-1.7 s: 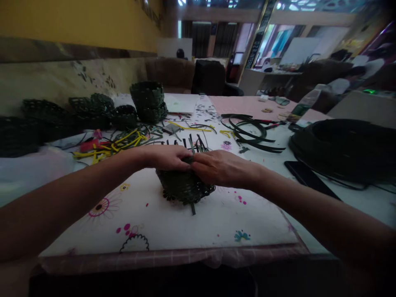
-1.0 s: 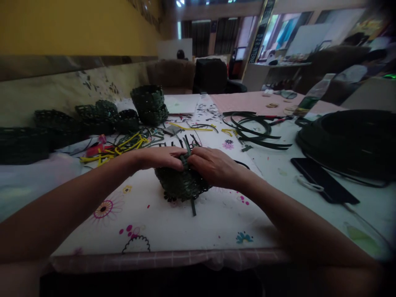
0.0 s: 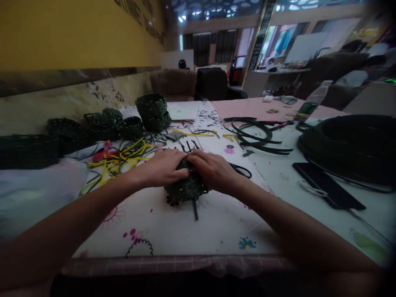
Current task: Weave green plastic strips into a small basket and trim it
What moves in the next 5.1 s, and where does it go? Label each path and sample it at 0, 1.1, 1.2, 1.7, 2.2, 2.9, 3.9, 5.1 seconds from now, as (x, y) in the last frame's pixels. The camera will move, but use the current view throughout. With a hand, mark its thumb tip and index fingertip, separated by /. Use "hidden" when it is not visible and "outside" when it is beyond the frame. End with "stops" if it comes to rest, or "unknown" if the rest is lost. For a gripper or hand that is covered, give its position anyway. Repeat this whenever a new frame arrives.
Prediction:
small unfinished dark green woven basket: (186, 181) (190, 182) (190, 180) (191, 180) (190, 180) (190, 181) (181, 176) (177, 174)
left hand: (190, 171)/(187, 168) (186, 172)/(183, 170) (186, 172)/(183, 169) (187, 174)/(186, 164) (188, 175)/(186, 167) (185, 174)/(183, 169) (173, 166)/(172, 165) (170, 164)/(172, 165)
right hand: (197, 167)/(189, 166) (197, 169)/(193, 165) (198, 170)/(195, 162) (196, 178)/(193, 150) (196, 176)/(191, 150) (194, 178)/(189, 150) (186, 202)/(178, 158) (182, 191)/(175, 159)

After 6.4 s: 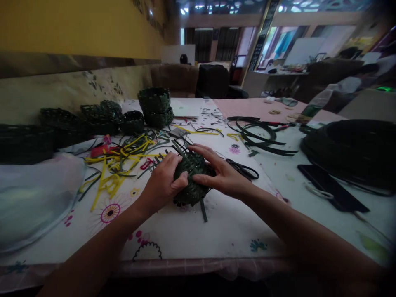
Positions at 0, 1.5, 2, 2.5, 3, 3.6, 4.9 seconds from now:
left hand: (185, 170)/(186, 166) (182, 166)/(184, 158) (180, 167)/(181, 165) (180, 166)/(181, 169) (181, 168)/(181, 175) (191, 178)/(182, 173) (183, 174)/(178, 171)

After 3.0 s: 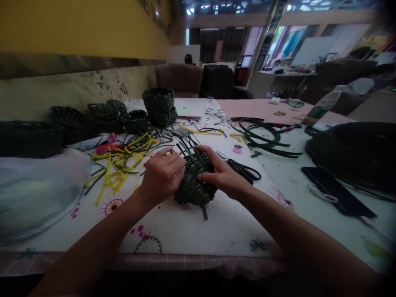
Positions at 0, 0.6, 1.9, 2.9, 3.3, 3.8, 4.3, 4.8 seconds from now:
small unfinished dark green woven basket: (194, 177) (194, 178) (193, 177) (193, 176) (193, 177) (193, 178) (186, 172) (187, 172)
left hand: (183, 165)/(183, 173) (192, 176)/(184, 170) (185, 172)/(180, 169) (185, 172)/(180, 171) (185, 172)/(180, 172) (185, 172)/(182, 172) (173, 165)/(170, 164) (173, 165)/(171, 164)
right hand: (200, 179)/(192, 149) (197, 177)/(191, 150) (195, 175)/(188, 148) (195, 176)/(188, 148) (196, 174)/(192, 153) (198, 169)/(192, 154) (195, 199)/(181, 156) (197, 199)/(183, 156)

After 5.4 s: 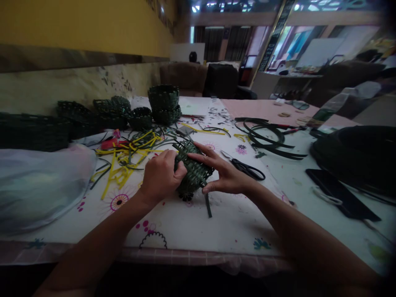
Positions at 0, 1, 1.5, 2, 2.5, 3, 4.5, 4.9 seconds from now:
small unfinished dark green woven basket: (192, 169) (195, 173) (194, 173) (192, 171) (192, 170) (192, 171) (198, 168) (200, 172)
left hand: (178, 162)/(176, 162) (188, 169)/(184, 168) (186, 170)/(182, 167) (181, 164)/(177, 162) (181, 163)/(178, 161) (182, 163)/(179, 161) (187, 162)/(190, 171) (193, 169)/(190, 186)
right hand: (202, 197)/(189, 155) (202, 174)/(196, 150) (198, 173)/(193, 149) (205, 192)/(191, 149) (209, 198)/(193, 149) (209, 195)/(193, 150) (221, 152)/(209, 143) (223, 148)/(206, 146)

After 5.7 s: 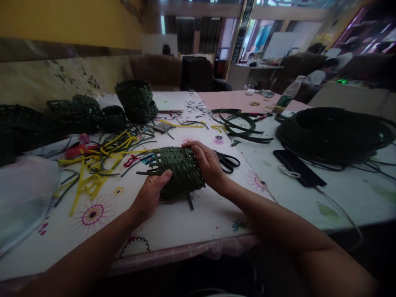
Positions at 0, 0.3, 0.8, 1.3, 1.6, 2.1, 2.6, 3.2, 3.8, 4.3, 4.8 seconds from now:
left hand: (172, 171)/(179, 181) (174, 170)/(176, 187) (171, 174)/(169, 181) (169, 175)/(170, 181) (169, 174)/(167, 170) (169, 171)/(165, 173) (172, 174)/(167, 175) (171, 175)/(167, 177) (172, 172)/(169, 173) (172, 172)/(167, 175) (171, 174)/(164, 178)
right hand: (193, 145)/(182, 150) (194, 148)/(183, 151) (196, 141)/(186, 147) (183, 166)/(173, 148) (185, 163)/(173, 147) (177, 167)/(174, 147) (179, 165)/(174, 148) (181, 163)/(175, 149) stops

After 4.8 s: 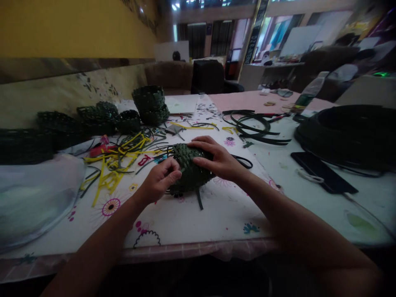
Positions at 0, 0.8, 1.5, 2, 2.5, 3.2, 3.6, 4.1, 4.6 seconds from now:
left hand: (182, 172)/(175, 176) (180, 170)/(173, 175) (181, 166)/(176, 174) (196, 161)/(187, 164) (192, 162)/(184, 166) (193, 163)/(186, 164) (184, 161)/(176, 175) (187, 162)/(176, 174) (186, 159)/(172, 172)
right hand: (192, 160)/(185, 147) (193, 159)/(186, 146) (191, 159)/(187, 145) (201, 159)/(193, 155) (190, 164)/(195, 163) (192, 162)/(193, 164) (194, 163)/(197, 165) (190, 166)/(192, 161) (194, 164)/(195, 156)

